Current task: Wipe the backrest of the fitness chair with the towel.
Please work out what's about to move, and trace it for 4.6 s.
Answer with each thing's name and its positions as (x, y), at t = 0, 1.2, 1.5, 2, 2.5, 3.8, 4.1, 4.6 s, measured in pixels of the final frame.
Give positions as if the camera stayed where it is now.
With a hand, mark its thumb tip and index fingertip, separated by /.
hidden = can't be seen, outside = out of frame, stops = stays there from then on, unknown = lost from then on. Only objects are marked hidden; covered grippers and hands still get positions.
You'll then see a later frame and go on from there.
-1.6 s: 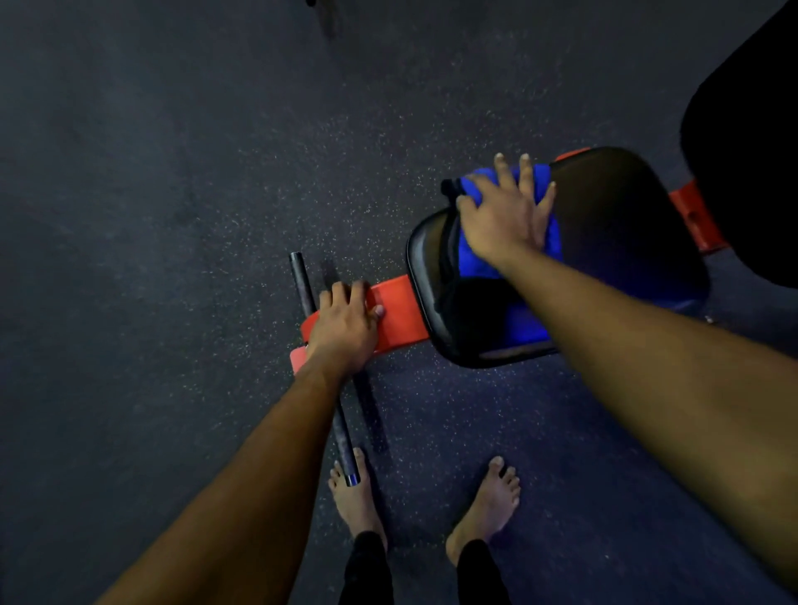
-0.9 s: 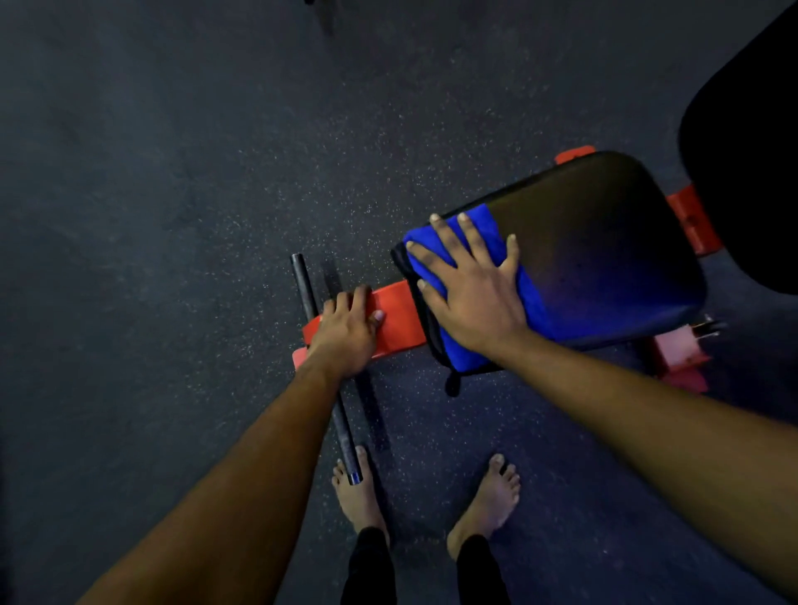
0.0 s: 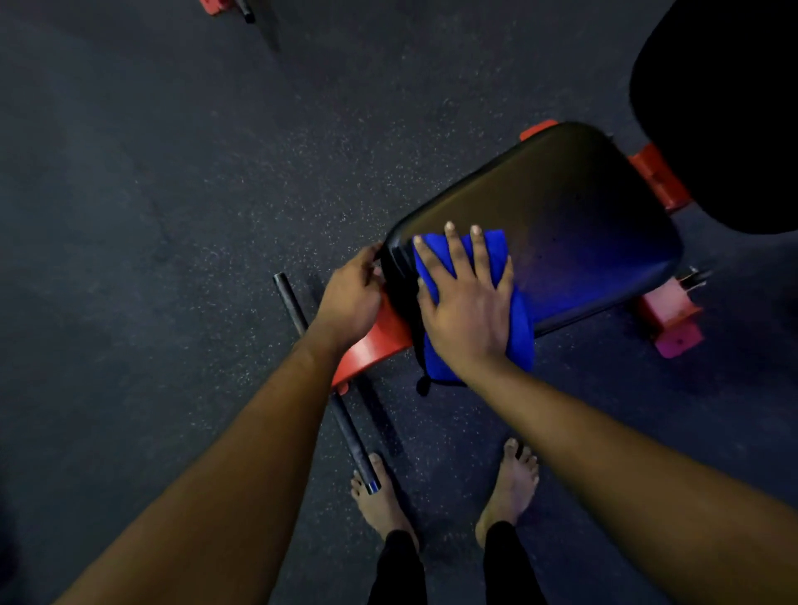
blue towel with black trim: (474, 306) (528, 306) (469, 320) (457, 315) (432, 253) (493, 291) (501, 320) (521, 323)
left hand: (374, 269)/(383, 244) (384, 280)/(381, 244) (351, 320)/(359, 292) (353, 329)/(358, 290) (360, 326)/(359, 290) (392, 238)/(397, 233) (411, 246)/(399, 249) (408, 244)/(395, 249)
right hand: (427, 285)/(429, 241) (494, 276)/(514, 240) (415, 303)/(419, 261) (406, 315)/(399, 269) (375, 250)/(377, 227) (447, 268)/(465, 226) (466, 298)/(484, 254) (485, 292)/(512, 256)

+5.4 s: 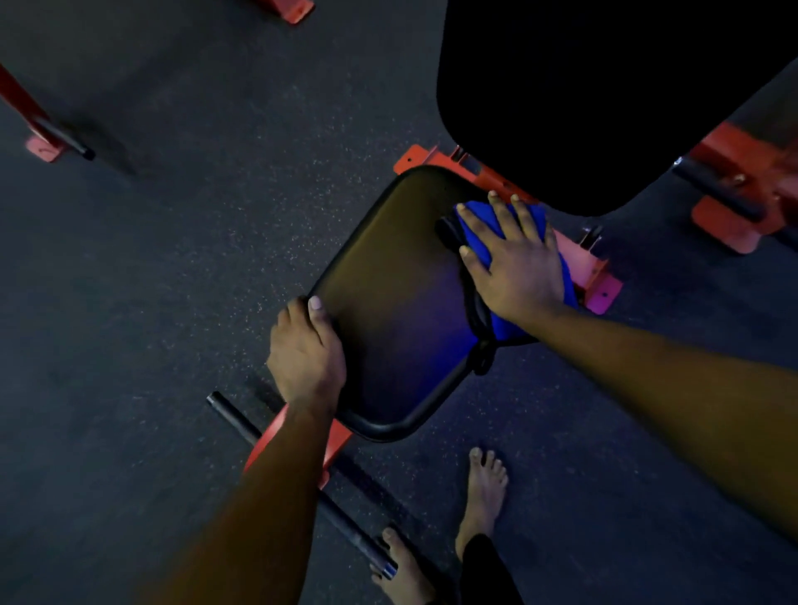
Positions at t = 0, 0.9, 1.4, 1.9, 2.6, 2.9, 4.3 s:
blue towel with black trim: (509, 268) (515, 257) (475, 223) (408, 239) (354, 363) (350, 348) (352, 339)
left hand: (311, 303)/(310, 315) (310, 303)/(308, 312) (303, 302)/(304, 307) (280, 313)/(280, 296) (269, 399)/(282, 416) (271, 400)/(283, 426) (265, 412)/(267, 409)
right hand: (470, 249)/(471, 206) (468, 253)/(460, 211) (415, 205)/(411, 171) (340, 241)/(334, 216) (294, 386)/(281, 343) (280, 369)/(283, 337) (281, 380)/(263, 349)

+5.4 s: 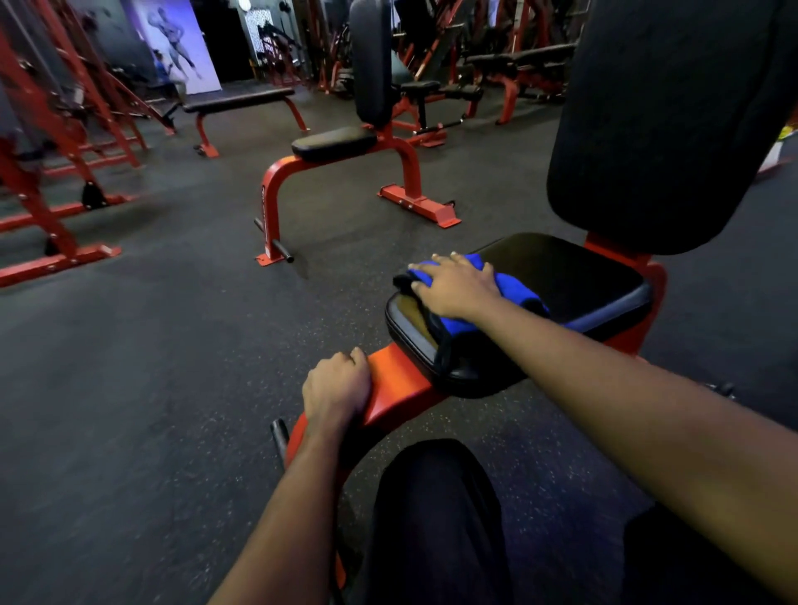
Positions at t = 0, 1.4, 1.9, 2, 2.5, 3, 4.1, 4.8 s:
blue towel with black trim: (474, 297) (589, 323) (589, 324) (605, 318) (613, 312) (615, 284) (531, 243) (510, 245)
left hand: (351, 349)/(347, 369) (352, 350)/(341, 364) (370, 337)/(368, 354) (374, 336)/(369, 354) (380, 332)/(370, 349) (376, 333)/(371, 351) (376, 332)/(371, 352) (369, 331)/(365, 347)
right hand: (413, 283)/(412, 264) (581, 294)/(631, 273) (607, 280)/(632, 275) (619, 266)/(638, 269) (628, 271)/(650, 269) (566, 258)/(580, 244) (477, 241)/(476, 235) (463, 243)/(470, 238)

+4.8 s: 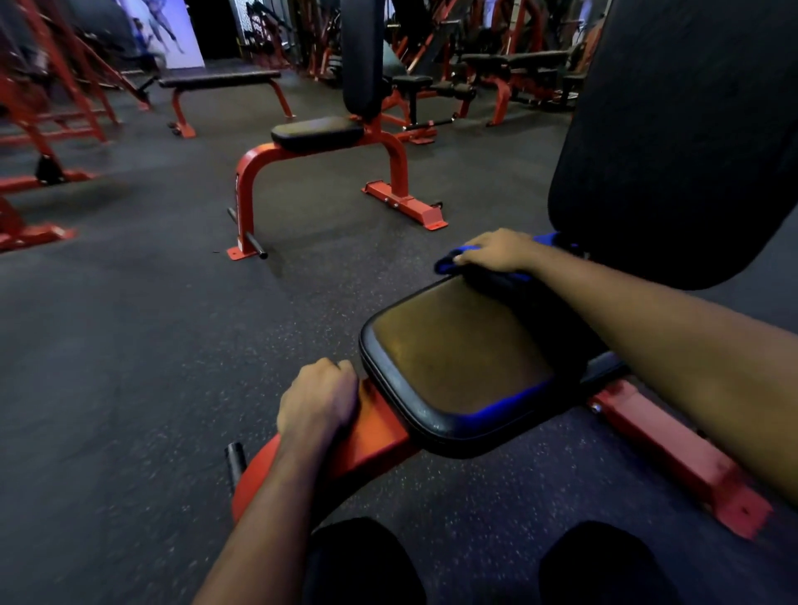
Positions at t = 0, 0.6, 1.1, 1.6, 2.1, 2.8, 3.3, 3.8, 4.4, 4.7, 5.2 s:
blue towel with black trim: (505, 266) (447, 287) (429, 300) (445, 379) (567, 301) (624, 326) (493, 333) (633, 318) (682, 215) (735, 103) outside
left hand: (338, 363)/(333, 379) (294, 382)/(290, 398) (282, 405)/(287, 419) (282, 406)/(284, 419) (282, 404)/(282, 418) (341, 377)/(341, 385) (313, 375)/(333, 385) (462, 271)/(485, 244) (710, 148)/(695, 134) outside outside
right hand: (453, 261)/(460, 254) (393, 289)/(397, 283) (353, 314)/(358, 303) (375, 447)/(366, 423) (504, 271)/(519, 258) (552, 299)/(565, 278) (408, 342)/(407, 315) (639, 243)/(613, 237) outside outside outside

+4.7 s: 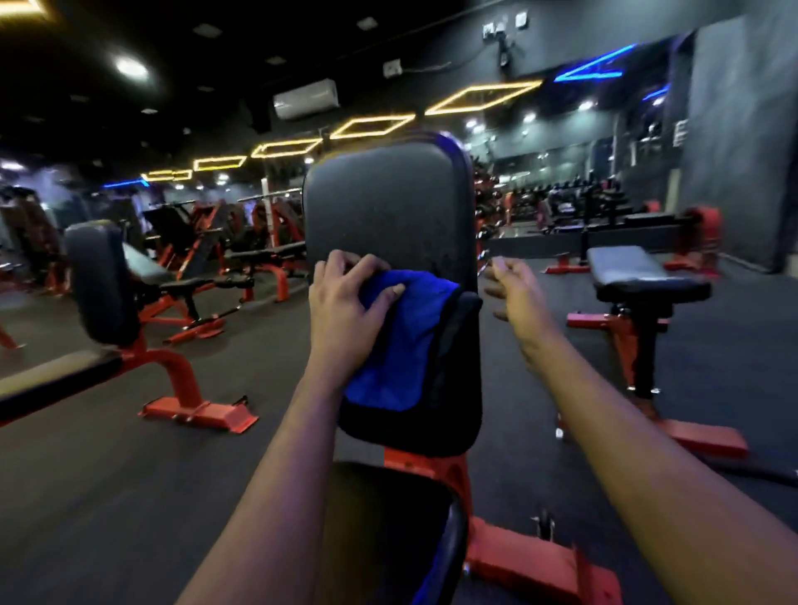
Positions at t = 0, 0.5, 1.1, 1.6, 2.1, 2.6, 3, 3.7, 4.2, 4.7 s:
blue towel with black trim: (405, 343) (414, 199) (395, 204) (400, 212) (406, 196) (401, 197) (379, 198) (369, 229) (335, 219) (334, 207)
left hand: (398, 284)/(386, 274) (393, 152)/(399, 129) (443, 149)/(415, 120) (448, 175)/(422, 135) (458, 157)/(439, 120) (443, 155)/(423, 123) (415, 159)/(400, 125) (397, 179)/(357, 160) (341, 165)/(308, 153) (367, 158)/(354, 132)
right hand: (496, 260)/(485, 264) (466, 189)/(453, 197) (472, 211)/(460, 211) (487, 143)/(468, 130) (485, 125)/(443, 132) (491, 119)/(444, 129) (483, 124)/(443, 133) (436, 103)/(415, 124) (435, 112)/(416, 138) (439, 114)/(410, 127)

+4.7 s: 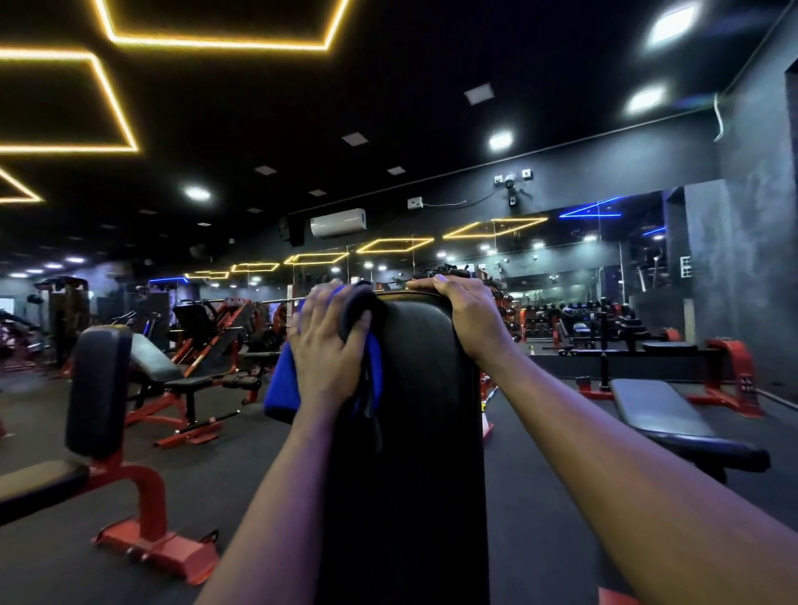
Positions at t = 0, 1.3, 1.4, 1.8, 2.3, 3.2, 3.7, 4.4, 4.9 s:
blue towel with black trim: (324, 362) (315, 413) (325, 443) (355, 408) (380, 402) (419, 478) (424, 485) (331, 393) (368, 509)
left hand: (364, 314)/(355, 285) (319, 367)/(295, 343) (334, 399)/(308, 368) (385, 362)/(367, 322) (418, 358)/(392, 313) (468, 464)/(464, 397) (471, 472)/(468, 410) (346, 341)/(323, 313) (383, 484)/(374, 426)
right hand: (441, 276)/(411, 286) (442, 273)/(417, 292) (442, 274)/(418, 296) (455, 280)/(425, 296) (459, 290)/(431, 295) (468, 295)/(433, 296) (468, 296)/(434, 303) (468, 301)/(433, 301) (470, 297)/(441, 311)

